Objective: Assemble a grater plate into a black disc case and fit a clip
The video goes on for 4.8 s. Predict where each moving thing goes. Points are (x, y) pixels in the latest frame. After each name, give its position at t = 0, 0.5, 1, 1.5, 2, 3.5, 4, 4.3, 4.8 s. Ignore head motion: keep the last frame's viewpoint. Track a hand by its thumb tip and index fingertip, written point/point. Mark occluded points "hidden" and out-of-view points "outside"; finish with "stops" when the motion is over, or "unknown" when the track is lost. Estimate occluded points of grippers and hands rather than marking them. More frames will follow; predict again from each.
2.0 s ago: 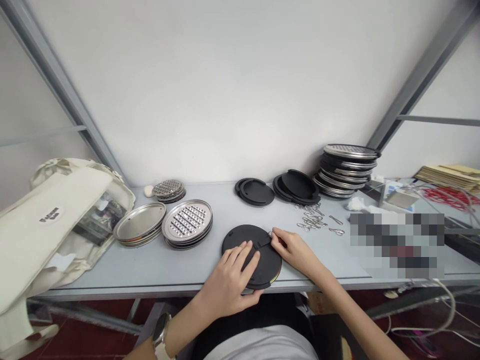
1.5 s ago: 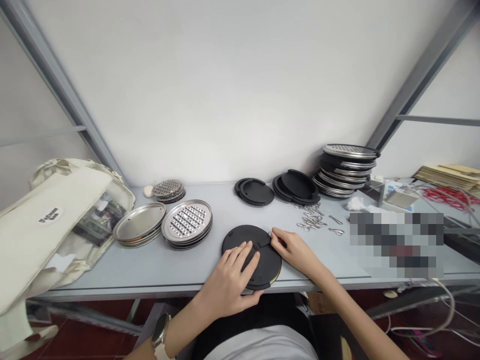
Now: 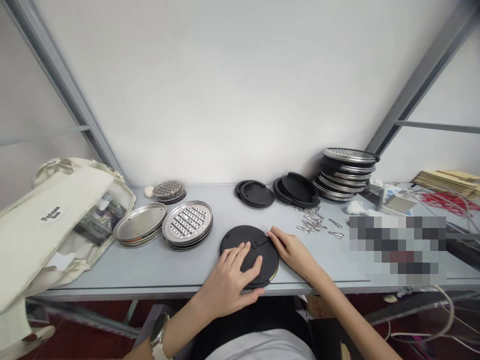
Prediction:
right hand: (270, 234)/(273, 244) (270, 235)/(273, 246) (272, 233)/(268, 236) (272, 234)/(265, 232) (273, 237)/(266, 238) (273, 245)/(269, 241) (273, 246)/(269, 241) (273, 244)/(271, 242) (272, 236)/(268, 236)

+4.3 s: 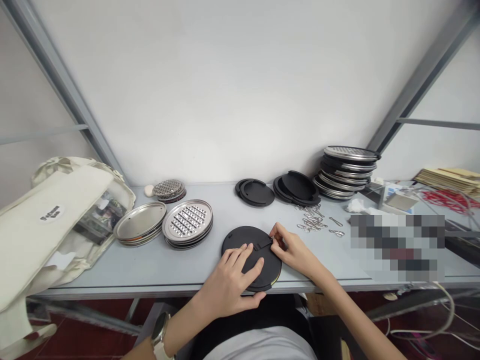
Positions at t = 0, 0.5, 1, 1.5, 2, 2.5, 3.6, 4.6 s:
right hand: (274, 243)/(272, 240) (272, 234)/(269, 234) (271, 234)/(271, 238) (271, 234)/(271, 237) (272, 234)/(271, 237) (272, 234)/(272, 238) (270, 234)/(270, 239) (271, 230)/(267, 232)

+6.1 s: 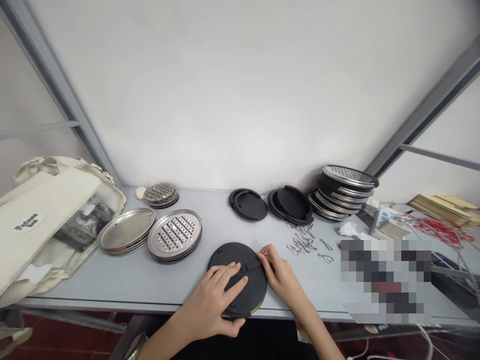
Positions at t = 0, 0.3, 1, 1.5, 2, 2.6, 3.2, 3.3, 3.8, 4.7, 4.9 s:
right hand: (261, 256)/(260, 259) (262, 257)/(261, 263) (262, 258)/(260, 261) (261, 259)/(259, 262) (260, 259)/(260, 265) (261, 258)/(264, 260) (267, 254)/(264, 245) (268, 254)/(265, 245) (263, 258)/(261, 253) (262, 259)/(259, 262) (260, 260)/(258, 261)

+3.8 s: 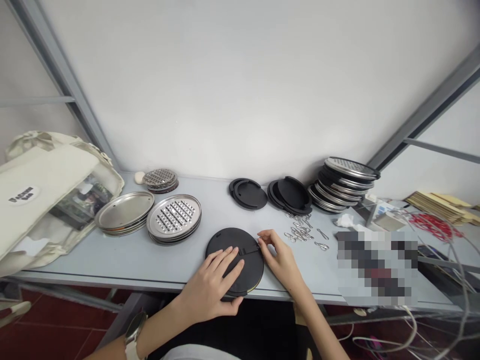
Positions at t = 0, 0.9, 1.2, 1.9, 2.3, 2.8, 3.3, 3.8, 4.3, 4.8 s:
right hand: (261, 241)/(259, 237) (260, 242)/(257, 245) (259, 243)/(257, 244) (260, 247)/(257, 244) (260, 250)/(257, 243) (259, 251)/(257, 244) (259, 248)/(258, 245) (260, 248)/(259, 246) (262, 241)/(262, 237) (262, 241)/(260, 244)

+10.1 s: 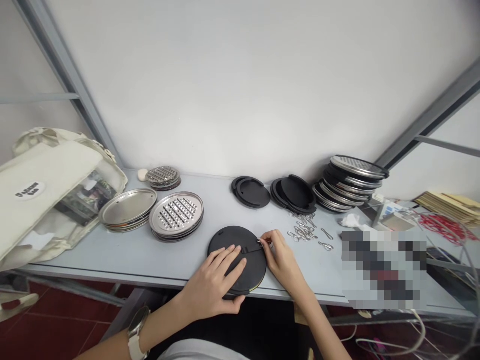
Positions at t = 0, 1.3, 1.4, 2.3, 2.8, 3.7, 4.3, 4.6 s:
left hand: (239, 293)/(247, 262) (216, 292)/(232, 269) (206, 291)/(224, 267) (212, 288)/(225, 268) (212, 287)/(226, 267) (217, 306)/(236, 292) (211, 289)/(236, 291) (212, 289)/(236, 291)

